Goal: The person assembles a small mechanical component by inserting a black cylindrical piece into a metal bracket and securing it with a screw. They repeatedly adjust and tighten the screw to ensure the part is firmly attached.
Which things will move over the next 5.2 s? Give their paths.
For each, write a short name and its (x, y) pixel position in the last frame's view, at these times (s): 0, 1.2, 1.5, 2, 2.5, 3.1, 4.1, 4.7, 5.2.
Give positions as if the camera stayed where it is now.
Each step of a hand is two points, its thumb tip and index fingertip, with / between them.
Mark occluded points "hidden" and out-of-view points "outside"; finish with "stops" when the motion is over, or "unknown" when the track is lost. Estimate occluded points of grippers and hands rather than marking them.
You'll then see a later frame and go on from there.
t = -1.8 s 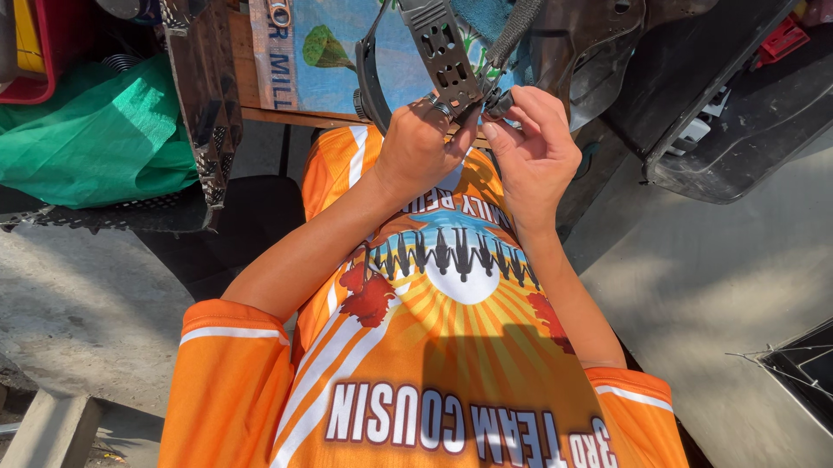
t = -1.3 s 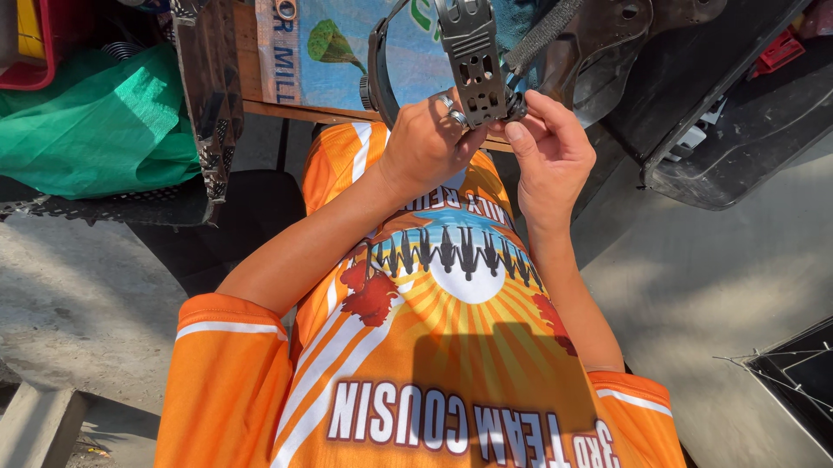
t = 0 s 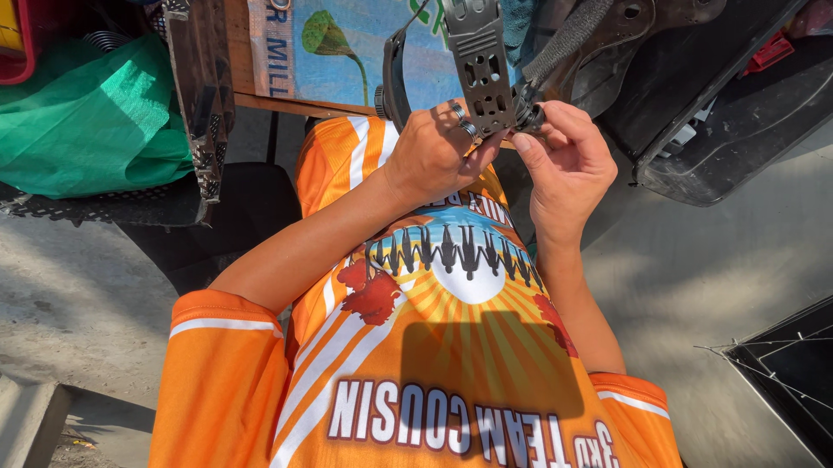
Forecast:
black plastic headgear harness: (479, 65) (514, 67) (517, 68) (511, 66) (487, 67) (495, 49) outside outside outside
left hand: (498, 142)/(502, 120) (497, 155)/(519, 108) (501, 153)/(521, 116) (506, 150)/(518, 123) (505, 141)/(523, 103) (515, 131)/(530, 92) (533, 81)/(560, 41) outside outside
right hand: (520, 138)/(547, 108) (533, 147)/(545, 122) (554, 143)/(534, 139) (574, 129)/(554, 124) (583, 101)/(619, 82) (588, 82)/(592, 79) (573, 40)/(538, 73) outside unknown

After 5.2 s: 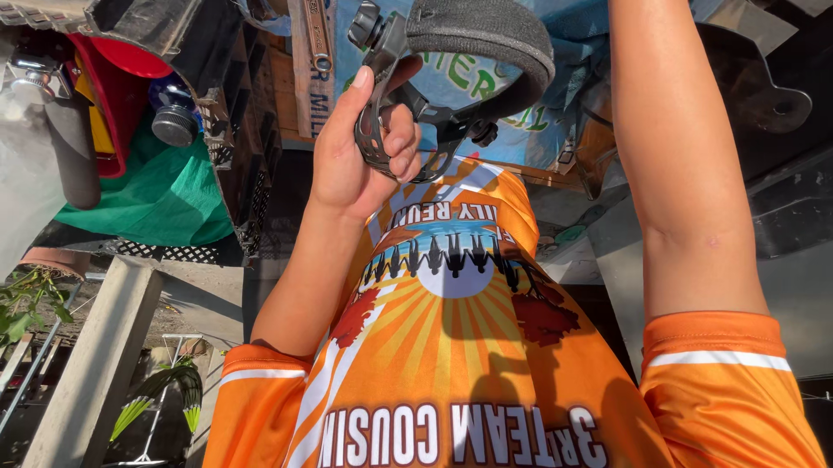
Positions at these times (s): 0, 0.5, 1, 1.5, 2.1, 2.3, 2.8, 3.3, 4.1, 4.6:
black plastic headgear harness: (442, 81) (416, 141) (456, 158) (425, 228) (395, 209) (384, 213) (400, 179) (380, 169) (379, 168) (373, 161)
small black screw knob: hidden hidden (518, 182) (586, 274) (467, 219) (464, 203) (456, 250) (445, 193) (445, 185) (438, 182)
left hand: (352, 75)/(416, 62) (317, 123)/(402, 119) (384, 147)/(423, 139) (451, 268)/(438, 229) (456, 247)/(451, 224) (455, 240)/(452, 212) (435, 189)/(440, 181) (426, 183)/(428, 162) (423, 175)/(425, 170) (415, 167)/(416, 162)

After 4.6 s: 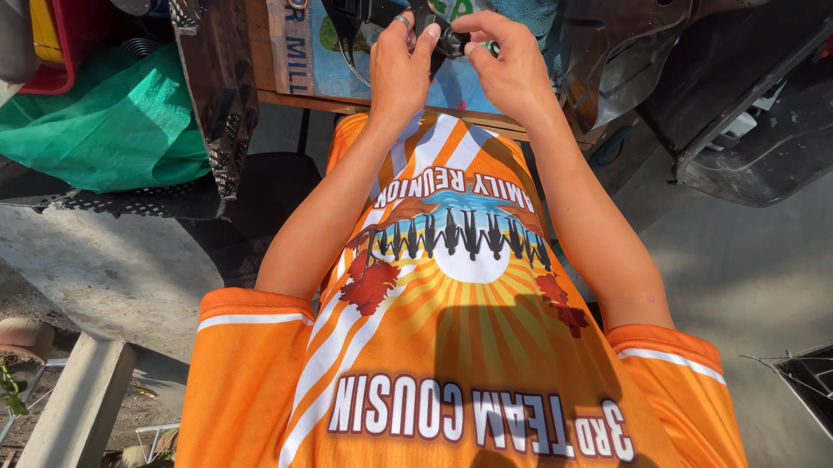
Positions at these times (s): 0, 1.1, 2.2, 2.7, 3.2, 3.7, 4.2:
black plastic headgear harness: (388, 23) (394, 29) (425, 44) (430, 48) (432, 48) (436, 48) (444, 53)
small black screw knob: (459, 42) (457, 41) (497, 59) (473, 65) (485, 60) (485, 63) (494, 59)
left hand: (434, 25)/(433, 27) (437, 24)/(427, 38) (430, 42)/(429, 28) (447, 52)/(444, 40) (450, 52)/(446, 41) (452, 51)/(449, 41) (459, 56)/(458, 39)
right hand: (474, 48)/(466, 30) (455, 54)/(460, 26) (503, 47)/(494, 53) (451, 75)/(456, 36) (487, 76)/(490, 45) (480, 78)/(486, 48) (484, 71)/(494, 38)

